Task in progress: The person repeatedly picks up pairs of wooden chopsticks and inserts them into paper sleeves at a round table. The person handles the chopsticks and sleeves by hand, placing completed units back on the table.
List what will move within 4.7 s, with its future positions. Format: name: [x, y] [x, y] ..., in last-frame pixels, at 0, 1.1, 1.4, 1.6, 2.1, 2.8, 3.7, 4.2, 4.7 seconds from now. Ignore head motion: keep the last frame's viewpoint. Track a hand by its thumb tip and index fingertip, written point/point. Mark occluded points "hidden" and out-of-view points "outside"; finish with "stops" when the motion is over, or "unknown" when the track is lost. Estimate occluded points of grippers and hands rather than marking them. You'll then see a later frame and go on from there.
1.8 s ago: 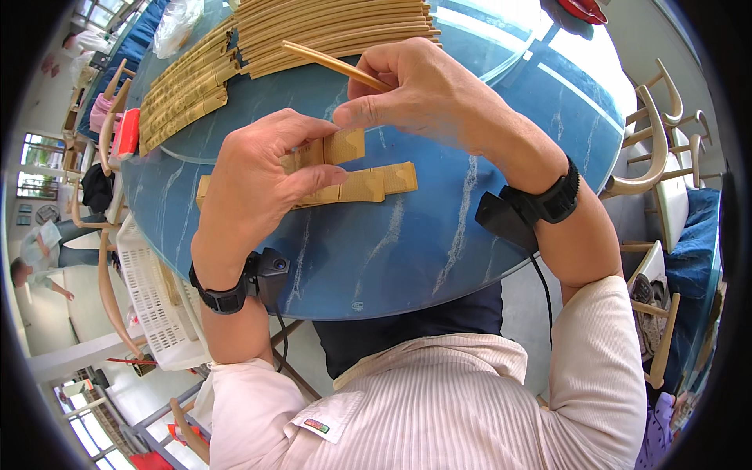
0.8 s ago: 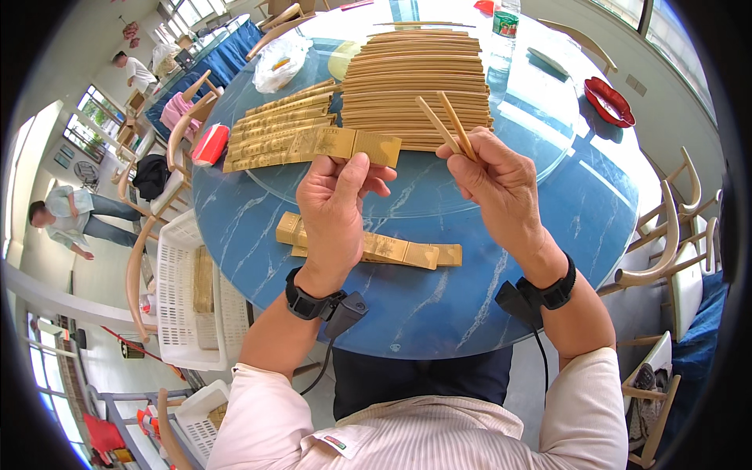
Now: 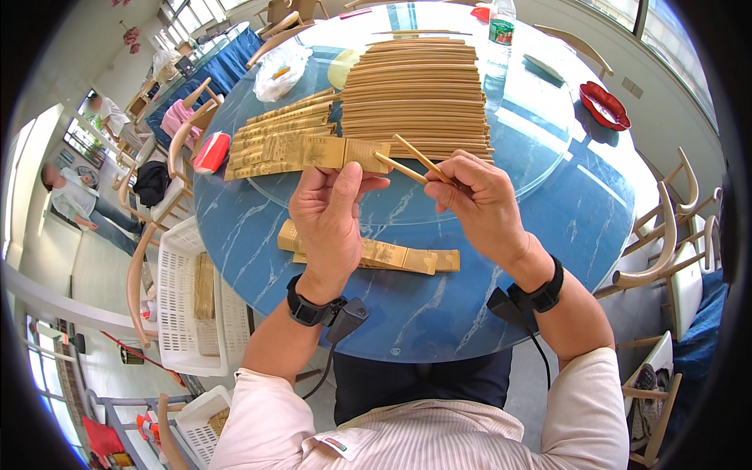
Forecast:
pair of wooden chopsticks: [437, 179] [421, 187] [414, 182] hidden hidden hidden hidden hidden hidden
gold printed paper sleeve: [315, 152] [327, 142] [341, 147] [350, 153] [310, 172] [310, 165] [326, 163] [336, 133] [274, 141]
left hand: [347, 166]/[354, 152] [358, 166]/[365, 164] [379, 173]/[382, 171] [410, 189]/[411, 185] [338, 150]/[364, 156] [322, 148]/[348, 168] [331, 150]/[360, 175] [393, 164]/[394, 157] [301, 141]/[311, 142]
right hand: [429, 187]/[439, 182] [423, 183]/[422, 210] [422, 181]/[420, 205] [426, 174]/[415, 177] [409, 210]/[406, 181] [403, 226]/[402, 223] [403, 232]/[407, 228] [426, 192]/[427, 199] [425, 191]/[428, 196]

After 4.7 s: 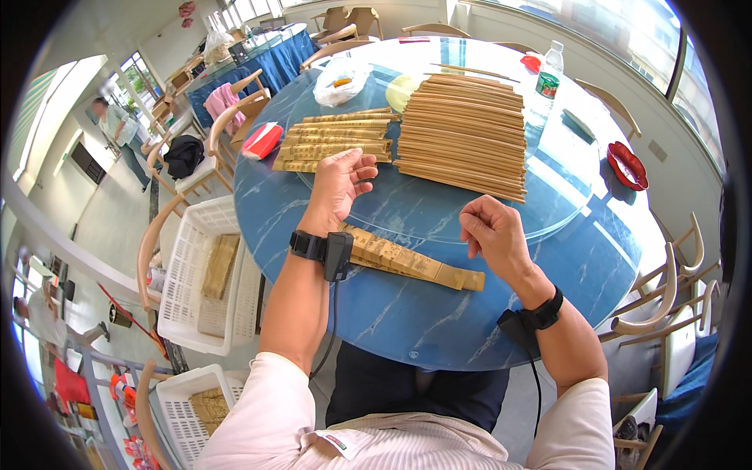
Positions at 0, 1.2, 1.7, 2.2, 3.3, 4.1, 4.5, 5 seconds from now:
pair of wooden chopsticks: hidden [452, 203] [441, 206] [446, 211] [535, 205] [516, 196] [477, 195] [472, 205]
gold printed paper sleeve: hidden [412, 263] [412, 263] [412, 263] [411, 267] [446, 195] [413, 181] [365, 161]
left hand: [358, 150]/[365, 153] [405, 202]/[406, 190] [408, 204]/[409, 193] [404, 207]/[403, 199] [427, 289]/[442, 259] [465, 227]/[457, 203] [444, 200]/[454, 203] [413, 176]/[421, 171]
right hand: [464, 216]/[465, 222] [500, 208]/[497, 205] [481, 213]/[483, 208] [485, 219]/[482, 214] [553, 149]/[533, 161] [483, 200]/[496, 198] [472, 202]/[482, 200] [473, 215]/[484, 210]

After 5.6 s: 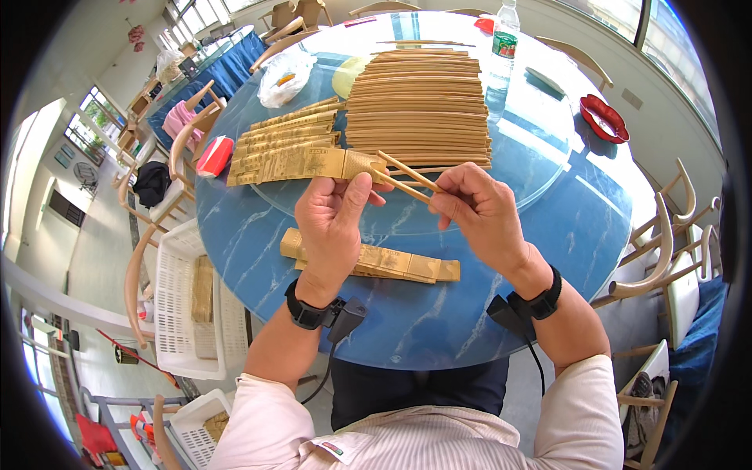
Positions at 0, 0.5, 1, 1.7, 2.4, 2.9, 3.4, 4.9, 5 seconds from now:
pair of wooden chopsticks: [431, 195] [419, 195] [416, 193] [414, 196] [388, 184] [402, 189] [447, 219] hidden hidden
gold printed paper sleeve: [311, 163] [312, 139] [318, 149] [334, 146] [284, 157] [312, 155] [345, 165] [358, 171] [359, 171]
left hand: [364, 176]/[371, 164] [363, 171]/[366, 180] [365, 171]/[372, 180] [390, 184]/[398, 186] [320, 152]/[340, 160] [373, 165]/[386, 172] [434, 203]/[444, 205] [398, 173]/[406, 176] [383, 167]/[390, 168]
right hand: [433, 198]/[441, 193] [432, 200]/[431, 204] [436, 195]/[441, 216] [427, 195]/[429, 218] [433, 203]/[434, 206] [436, 190]/[429, 194] [471, 170]/[437, 177] [429, 192]/[428, 206] [431, 190]/[430, 203]

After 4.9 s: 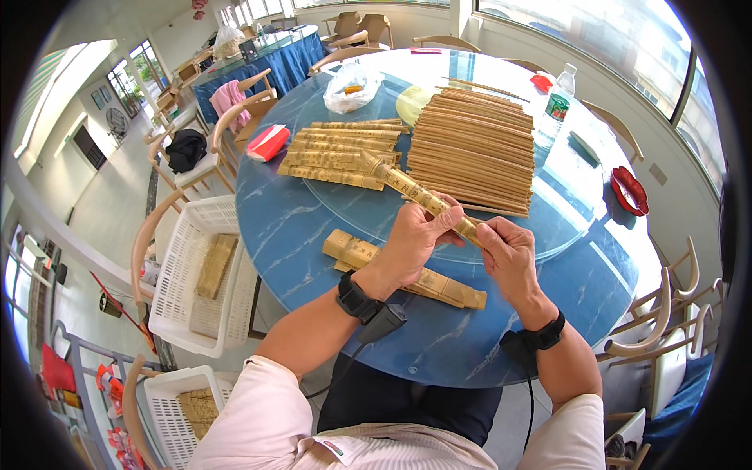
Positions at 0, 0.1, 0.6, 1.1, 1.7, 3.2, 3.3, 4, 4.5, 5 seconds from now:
gold printed paper sleeve: [417, 194] [418, 193] [329, 119] hidden hidden hidden hidden hidden hidden hidden
pair of wooden chopsticks: [476, 210] [476, 210] [476, 210] [473, 215] [469, 213] [521, 214] [520, 216] [495, 238] [489, 253] [518, 240]
gold printed paper sleeve: hidden hidden [414, 274] [414, 274] [414, 274] [419, 276] [418, 276] [411, 274] [426, 271] [439, 248]
left hand: [459, 204]/[462, 209] [448, 196]/[450, 198] [324, 111]/[324, 120] [384, 227]/[378, 208] [456, 346]/[454, 335] [430, 303]/[445, 275] [428, 302]/[443, 275] [415, 299]/[431, 274] [429, 291]/[442, 263] [460, 271]/[464, 287]
right hand: [478, 227]/[473, 239] [480, 225]/[475, 237] [521, 191]/[514, 200] [514, 227]/[521, 220] [504, 228]/[508, 217] [506, 203]/[503, 220] [505, 205]/[503, 221] [480, 235]/[481, 245] [464, 276]/[470, 267] [481, 243]/[486, 231]

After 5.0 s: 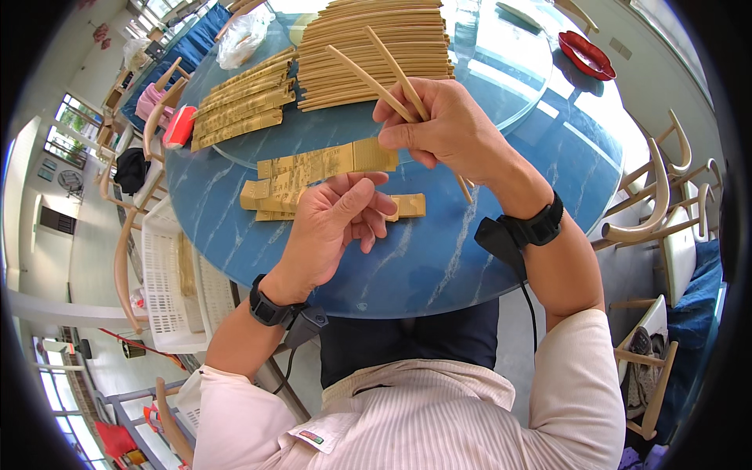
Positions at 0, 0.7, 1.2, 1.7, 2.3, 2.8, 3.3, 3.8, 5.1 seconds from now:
pair of wooden chopsticks: [417, 117] [378, 152] [376, 170] [381, 168] [386, 139] [440, 95] [417, 110] [422, 108] [422, 131]
gold printed paper sleeve: [327, 161] [302, 185] [316, 199] [323, 199] [320, 170] [264, 98] [254, 109] [261, 110] [269, 108]
left hand: [367, 180]/[385, 196] [322, 192]/[331, 206] [320, 202]/[331, 219] [333, 228]/[344, 247] [331, 179]/[346, 187] [299, 90]/[305, 77] [273, 104]/[273, 79] [285, 107]/[286, 85] [284, 121]/[284, 93]
right hand: [382, 138]/[386, 122] [366, 176]/[384, 179] [365, 195]/[376, 190] [376, 185]/[389, 181] [353, 156]/[385, 164] [410, 95]/[421, 91] [402, 109]/[400, 107] [394, 111]/[402, 111] [393, 118]/[394, 138]

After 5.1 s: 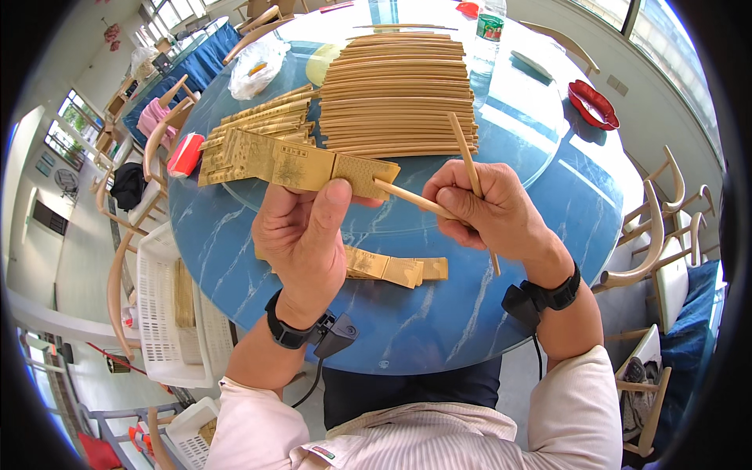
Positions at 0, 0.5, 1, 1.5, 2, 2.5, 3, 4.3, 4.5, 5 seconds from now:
pair of wooden chopsticks: [458, 204] [454, 203] [455, 181] [428, 186] [423, 207] hidden hidden hidden hidden hidden
gold printed paper sleeve: [303, 166] [321, 175] [356, 169] [322, 143] [306, 134] [329, 137] [348, 120] [338, 173] [430, 118] [485, 153]
gold printed paper sleeve: hidden hidden hidden hidden hidden [343, 179] [356, 192] stops
left hand: [330, 191]/[330, 159] [344, 205]/[339, 165] [393, 197]/[389, 176] [358, 171]/[362, 169] [348, 174]/[354, 173] [435, 212]/[432, 207] [404, 177]/[407, 200] [446, 207]/[454, 219] [460, 227]/[460, 223] [465, 258]/[466, 192]
right hand: [433, 190]/[430, 208] [427, 206]/[432, 213] [417, 195]/[435, 192] [420, 194]/[423, 190] [422, 198]/[418, 228] [420, 183]/[413, 168] [439, 164]/[442, 141] [463, 179]/[428, 169] [424, 189]/[414, 196] [495, 125]/[476, 137]

